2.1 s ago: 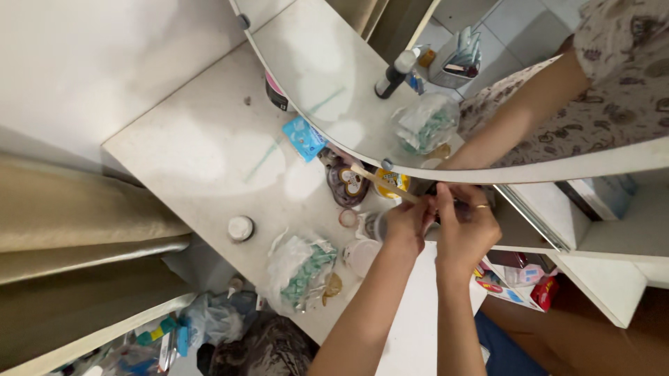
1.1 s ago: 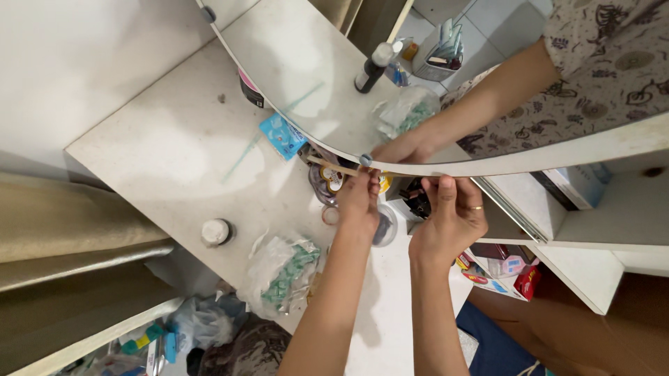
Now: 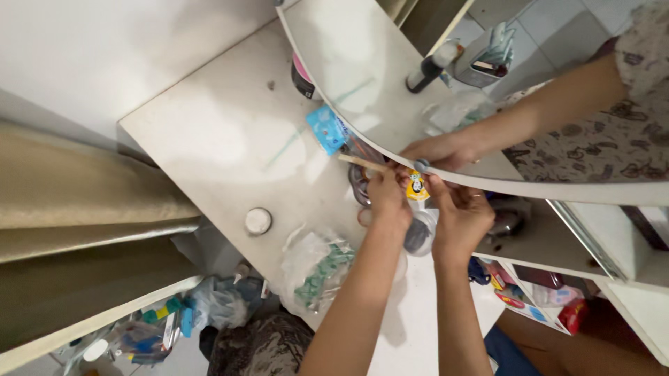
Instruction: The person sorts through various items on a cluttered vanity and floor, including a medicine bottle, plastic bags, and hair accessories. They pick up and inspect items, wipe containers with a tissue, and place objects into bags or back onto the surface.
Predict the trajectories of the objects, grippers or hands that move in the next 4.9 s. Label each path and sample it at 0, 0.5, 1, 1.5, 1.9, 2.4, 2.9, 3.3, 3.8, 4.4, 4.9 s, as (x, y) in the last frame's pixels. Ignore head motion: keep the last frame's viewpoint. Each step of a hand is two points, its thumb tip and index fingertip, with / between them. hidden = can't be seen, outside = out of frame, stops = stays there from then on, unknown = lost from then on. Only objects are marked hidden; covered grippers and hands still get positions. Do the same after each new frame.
left hand: (392, 166)/(395, 162) (380, 154)/(386, 153) (368, 141)/(376, 139) (364, 132)/(370, 135) (356, 130)/(366, 132) (354, 127)/(356, 122) (352, 125)/(354, 111) (350, 125)/(346, 114) (353, 125)/(349, 112) (351, 117)/(355, 107) (340, 111)/(348, 99)
right hand: (433, 177)/(443, 170) (412, 170)/(420, 161) (398, 158)/(405, 154) (388, 150)/(401, 155) (379, 144)/(390, 143) (361, 145)/(362, 134) (364, 149)/(365, 136) (361, 145)/(360, 133) (354, 143)/(354, 135) (356, 143)/(358, 138) (355, 141)/(351, 121)

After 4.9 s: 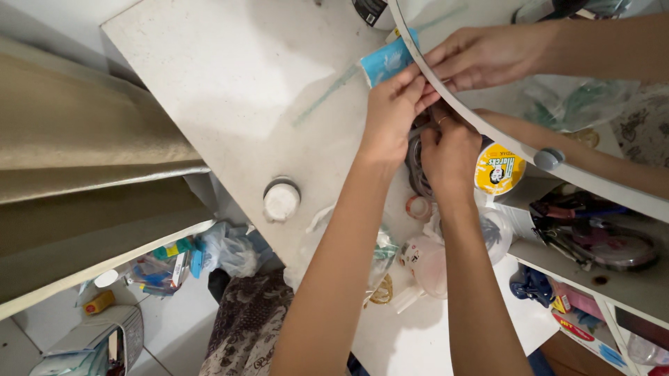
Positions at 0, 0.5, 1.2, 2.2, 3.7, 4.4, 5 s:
translucent white plastic bag: (319, 245) (319, 245) (319, 245) (319, 245) (340, 271) outside outside
green and silver foil medicine strips: (384, 251) (384, 251) (384, 251) (384, 251) (358, 262) (319, 340) (206, 313)
left hand: (422, 78)/(435, 62) (418, 65)/(430, 59) (416, 72)/(399, 49) (239, 243)/(257, 217) (312, 364)/(305, 337) unknown
right hand: (433, 126)/(434, 96) (430, 127)/(437, 93) (464, 150)/(466, 133) (426, 211)/(406, 203) outside/(317, 356) unknown

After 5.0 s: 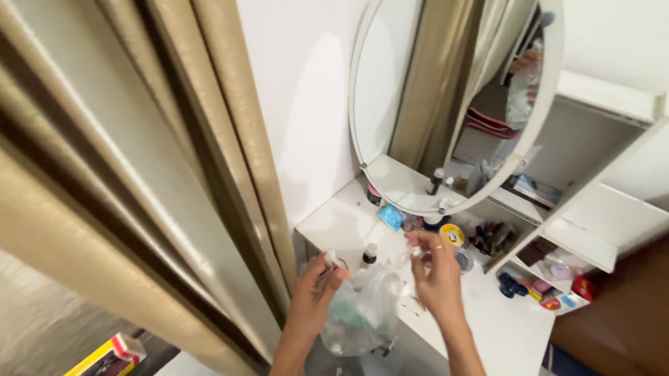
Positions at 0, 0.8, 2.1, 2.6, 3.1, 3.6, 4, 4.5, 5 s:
translucent white plastic bag: (361, 311) (334, 264) (370, 248) (353, 295) (358, 304) (380, 307) (382, 311) (385, 313) (393, 315)
green and silver foil medicine strips: (353, 315) (326, 270) (364, 251) (343, 250) (320, 241) (332, 235) (345, 238) (349, 228) (359, 224)
folded white paper with printed label: hidden hidden hidden (388, 251) (382, 254) (391, 265) (389, 262) (401, 256) (409, 256)
left hand: (342, 269)/(343, 270) (324, 335)/(312, 299) (374, 292)/(343, 284) (340, 260)/(317, 250) (324, 270)/(332, 263) (373, 277)/(352, 254) (371, 274)/(353, 271) (361, 266)/(350, 265) (369, 260)/(357, 259)
right hand: (414, 256)/(409, 244) (362, 302)/(353, 239) (390, 252)/(395, 236) (397, 250)/(391, 252) (404, 253)/(398, 246) (429, 270)/(406, 247) (394, 276)/(394, 246) (435, 250)/(421, 253) (444, 257)/(426, 260)

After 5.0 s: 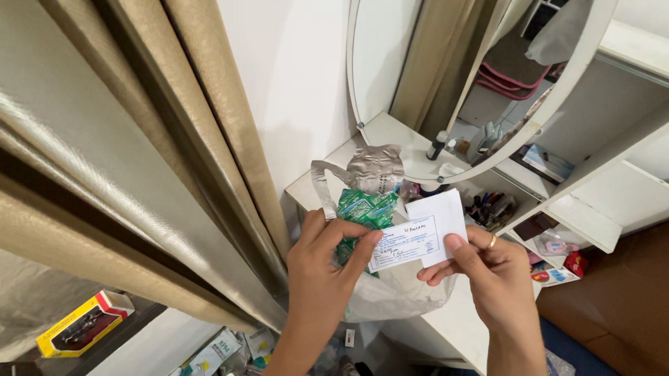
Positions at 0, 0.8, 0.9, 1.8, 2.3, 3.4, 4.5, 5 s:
translucent white plastic bag: (395, 292) (406, 286) (407, 286) (390, 266) (375, 270) (385, 291) (372, 295) (383, 304)
green and silver foil medicine strips: (368, 201) (369, 206) (368, 206) (352, 216) (352, 223) (385, 230) (418, 228) (394, 261)
folded white paper with printed label: (418, 235) (430, 238) (428, 241) (395, 253) (378, 259) hidden hidden hidden
left hand: (375, 236)/(363, 234) (378, 240)/(367, 236) (378, 240)/(367, 236) (349, 250)/(359, 240) (340, 255)/(346, 251) (376, 258)/(360, 254) (349, 241)/(351, 238) (381, 236)/(359, 220)
right hand: (454, 240)/(435, 241) (463, 241)/(485, 203) (467, 245)/(497, 205) (401, 249)/(397, 241) (393, 240)/(387, 218) (386, 261)/(388, 236) (426, 222)/(430, 205) (399, 248)/(405, 236)

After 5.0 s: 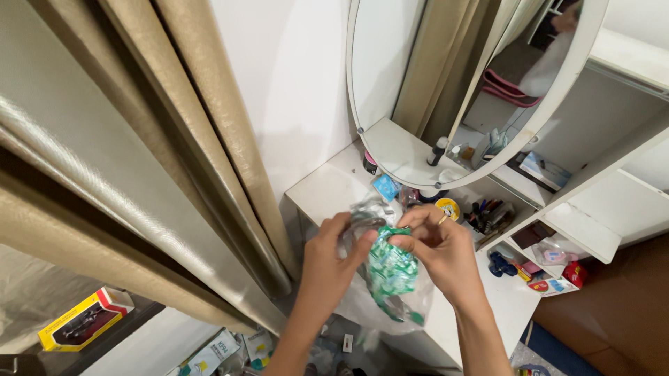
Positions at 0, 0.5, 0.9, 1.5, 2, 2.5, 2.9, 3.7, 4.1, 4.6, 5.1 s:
translucent white plastic bag: (376, 301) (367, 299) (353, 324) (358, 345) (366, 366) outside outside outside outside outside outside
green and silver foil medicine strips: (389, 256) (383, 254) (378, 266) (365, 278) (391, 298) (420, 322) outside outside outside outside outside
left hand: (376, 231)/(354, 214) (349, 241)/(331, 212) (333, 269)/(339, 256) (351, 304)/(336, 303) (358, 318)/(352, 316) (349, 352)/(347, 335) outside outside outside outside outside
right hand: (395, 241)/(402, 229) (408, 230)/(417, 225) (404, 233)/(411, 230) (382, 281)/(382, 248) (407, 283)/(397, 272) (403, 315)/(408, 311) outside outside outside outside outside

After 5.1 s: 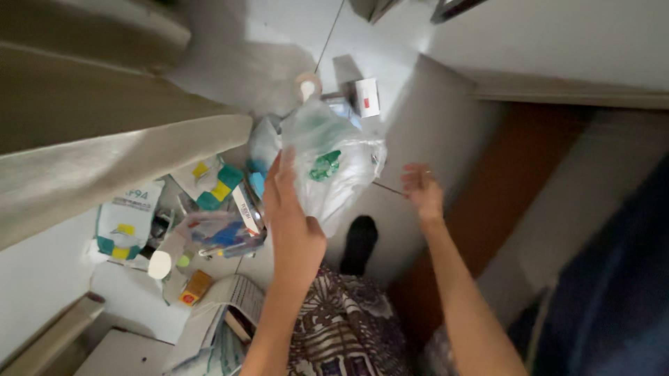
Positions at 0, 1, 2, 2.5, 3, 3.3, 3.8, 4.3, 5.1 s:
translucent white plastic bag: (329, 165) (312, 150) (224, 237) (135, 316) (19, 363) (45, 334) outside (98, 296) (17, 349)
green and silver foil medicine strips: (326, 165) (304, 147) (215, 258) (127, 317) (13, 365) (38, 335) hidden hidden outside
white and teal KF94 mask packet: (209, 180) (209, 180) (209, 180) (209, 180) (195, 120) (149, 171) (126, 231) (93, 267) (34, 333)
left hand: (300, 220)/(289, 148) (304, 205)/(269, 150) (221, 300)/(165, 266) (160, 354)/(83, 329) outside (107, 347)/(6, 362) (105, 369)/(4, 371) outside (80, 351)/outside
right hand: (410, 178)/(405, 169) (397, 155)/(392, 152) (265, 237)/(243, 209) (190, 219)/(177, 222) (217, 129)/(220, 93) (172, 172)/(167, 143) (187, 280)/(167, 279) (151, 263)/(149, 256) (44, 180)/outside

